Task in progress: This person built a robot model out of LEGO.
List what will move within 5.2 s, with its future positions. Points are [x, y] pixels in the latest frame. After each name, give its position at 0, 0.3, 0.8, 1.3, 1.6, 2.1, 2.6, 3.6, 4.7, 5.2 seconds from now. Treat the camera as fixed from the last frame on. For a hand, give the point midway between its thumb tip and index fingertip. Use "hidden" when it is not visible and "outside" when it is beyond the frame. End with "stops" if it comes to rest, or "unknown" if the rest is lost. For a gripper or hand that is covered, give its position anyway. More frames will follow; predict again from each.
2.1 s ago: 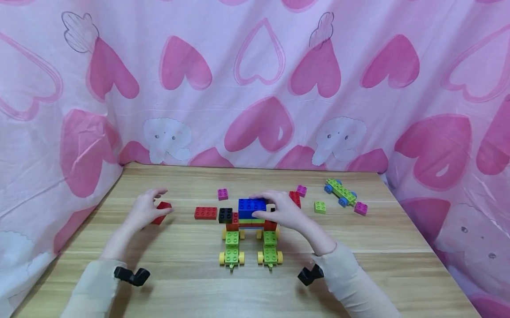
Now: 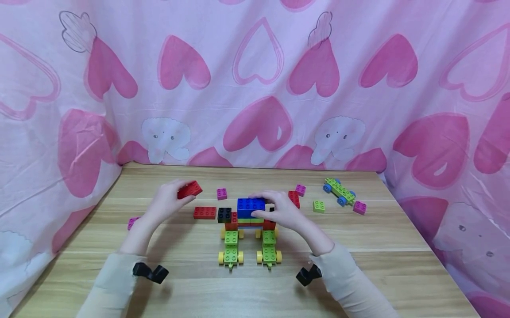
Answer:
red 2x4 brick: [189, 190] [205, 187] [229, 193] [235, 201] stops
left hand: [192, 189] [210, 185] [235, 193] [244, 200] stops
right hand: [251, 206] [251, 206] [251, 206] [251, 206] [252, 206] [252, 206] [251, 207] [254, 204] [296, 193] [294, 199]

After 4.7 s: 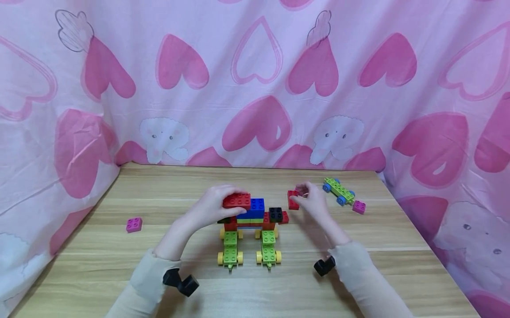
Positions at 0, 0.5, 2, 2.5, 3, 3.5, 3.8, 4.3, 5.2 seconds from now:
red 2x4 brick: [293, 200] [293, 199] [291, 198] [289, 193] [280, 184] [271, 191] [268, 197] stops
right hand: [295, 193] [294, 199] [293, 201] [290, 194] [281, 183] [271, 192] [267, 197] [265, 200] [258, 200]

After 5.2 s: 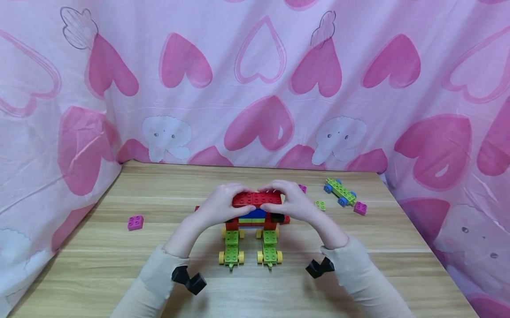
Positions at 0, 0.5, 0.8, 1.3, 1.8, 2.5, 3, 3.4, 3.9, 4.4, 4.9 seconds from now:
left hand: [255, 202] [251, 203] [250, 203] [250, 204] [250, 204] [250, 204] [243, 198] [225, 190] [214, 198] [210, 211] [207, 213]

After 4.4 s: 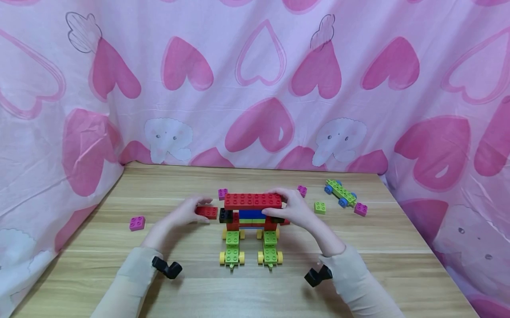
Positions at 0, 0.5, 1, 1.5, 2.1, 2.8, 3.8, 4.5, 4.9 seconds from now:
red 2x4 brick: [206, 212] [205, 212] [205, 211] [210, 196] [224, 173] [250, 187] [252, 194] stops
left hand: [211, 211] [208, 214] [207, 212] [211, 197] [226, 173] [253, 187] [254, 195] [247, 192] [248, 192]
right hand: [263, 204] [263, 204] [263, 204] [264, 200] [263, 189] [261, 185] [262, 195] stops

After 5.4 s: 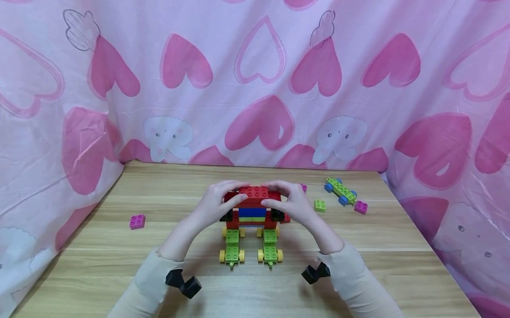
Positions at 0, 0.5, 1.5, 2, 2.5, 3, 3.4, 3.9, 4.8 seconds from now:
left hand: [249, 192] [248, 192] [248, 193] [246, 190] [230, 187] [203, 183] [170, 185] [149, 198] [140, 222]
right hand: [262, 195] [262, 195] [263, 197] [261, 196] [259, 195] [251, 195] stops

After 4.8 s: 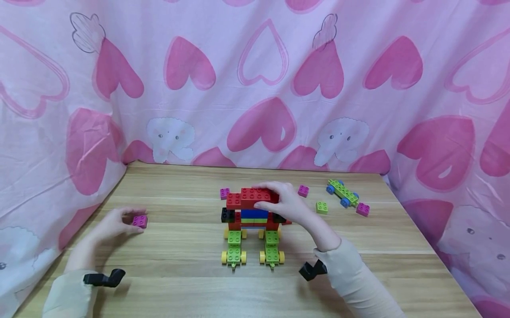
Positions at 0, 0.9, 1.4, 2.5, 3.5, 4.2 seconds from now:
magenta 2x2 brick: [139, 221] [150, 214] [169, 200] [218, 188] [225, 194] [227, 195]
left hand: [143, 222] [152, 216] [170, 201] [222, 192] [230, 197] [230, 197]

